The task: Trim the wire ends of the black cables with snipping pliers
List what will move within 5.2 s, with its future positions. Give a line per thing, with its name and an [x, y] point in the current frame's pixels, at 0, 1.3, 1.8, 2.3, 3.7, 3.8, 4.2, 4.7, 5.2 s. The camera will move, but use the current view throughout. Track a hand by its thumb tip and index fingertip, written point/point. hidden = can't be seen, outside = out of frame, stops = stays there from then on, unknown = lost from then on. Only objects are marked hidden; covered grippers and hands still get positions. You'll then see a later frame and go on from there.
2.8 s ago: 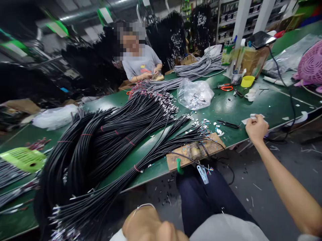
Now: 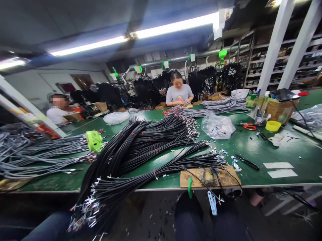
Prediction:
black snipping pliers: [248, 162] [248, 162] [242, 160] [218, 131] [213, 134] [214, 134] [214, 134] [212, 138] [212, 136]

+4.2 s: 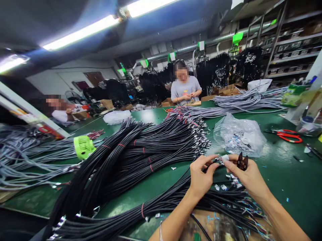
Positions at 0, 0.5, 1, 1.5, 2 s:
black snipping pliers: [242, 163] [237, 171] [237, 166] stops
left hand: [217, 163]/[218, 157] [210, 157]/[213, 156] [218, 168]/[218, 169] [215, 162]/[217, 176] [216, 162]/[216, 178]
right hand: [224, 161]/[223, 162] [221, 165]/[219, 162] [224, 161]/[228, 174] [223, 162]/[226, 173] [224, 159]/[224, 160]

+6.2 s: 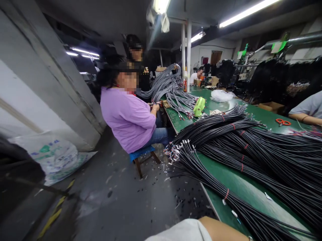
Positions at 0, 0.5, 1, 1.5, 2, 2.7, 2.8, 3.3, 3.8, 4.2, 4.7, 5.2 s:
bundle of black cables with red band: hidden hidden [260, 225] outside outside outside outside outside outside outside outside outside

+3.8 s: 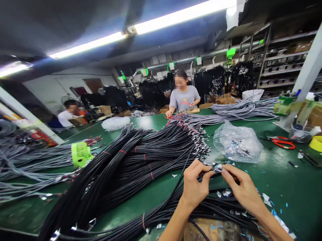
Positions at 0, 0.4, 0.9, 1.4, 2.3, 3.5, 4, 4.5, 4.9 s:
black snipping pliers: [235, 179] [235, 179] [235, 178] [238, 178] [237, 168] [252, 164] [248, 167] [244, 171] [248, 174]
left hand: [211, 171]/[214, 173] [211, 171]/[213, 173] [212, 170]/[214, 172] [213, 169]/[216, 178] [223, 176]/[222, 178] [220, 172]/[221, 177] [224, 177]/[223, 178] [218, 170]/[221, 172] [220, 172]/[222, 177]
right hand: [221, 171]/[217, 170] [221, 171]/[216, 169] [221, 171]/[216, 169] [225, 172]/[221, 169] [226, 169]/[226, 175] [236, 159]/[237, 156] unknown

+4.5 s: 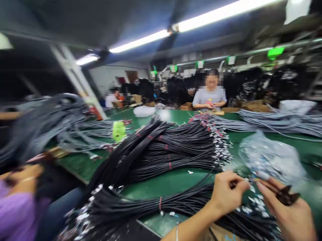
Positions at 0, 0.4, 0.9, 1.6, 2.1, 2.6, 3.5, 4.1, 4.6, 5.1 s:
black snipping pliers: [286, 197] [292, 203] [282, 201] [289, 208] [281, 204] [279, 205] [275, 203] [273, 205] [287, 211] [287, 211]
bundle of black cables with red band: [181, 199] [186, 203] [187, 202] [188, 202] [188, 202] [188, 202] [187, 202] [189, 204] stops
left hand: [247, 184]/[251, 188] [251, 188]/[253, 194] [251, 187]/[250, 194] [249, 184]/[247, 191] [248, 187]/[249, 194] [249, 188]/[249, 194] [252, 191]/[253, 195] [260, 190]/[253, 201] [261, 192]/[251, 198] [256, 190]/[245, 194]
right hand: [255, 180]/[255, 174] [261, 186]/[262, 179] [261, 185]/[262, 178] [265, 189]/[267, 184] [259, 188]/[257, 194] [259, 190]/[259, 195] [260, 190]/[258, 189] [260, 194]/[258, 190] [264, 193]/[263, 190] [263, 192]/[262, 191]

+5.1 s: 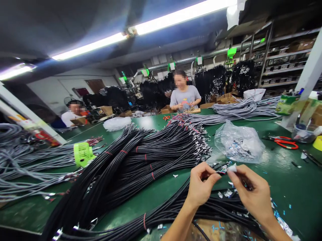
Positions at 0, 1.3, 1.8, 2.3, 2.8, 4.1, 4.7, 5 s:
black snipping pliers: [246, 183] [238, 174] [241, 183] [240, 183] [240, 183] [243, 180] [242, 185] [242, 185]
left hand: [223, 174]/[217, 180] [215, 173]/[215, 179] [214, 173]/[215, 178] [212, 173]/[216, 178] [213, 174]/[216, 178] [220, 170]/[221, 178] [215, 173]/[215, 177] [215, 173]/[216, 177]
right hand: [229, 174]/[229, 173] [230, 173]/[228, 164] [225, 175]/[220, 171] [225, 174]/[220, 170] [225, 175]/[220, 170] [229, 172]/[227, 169] [226, 176]/[222, 175] [224, 176]/[222, 175]

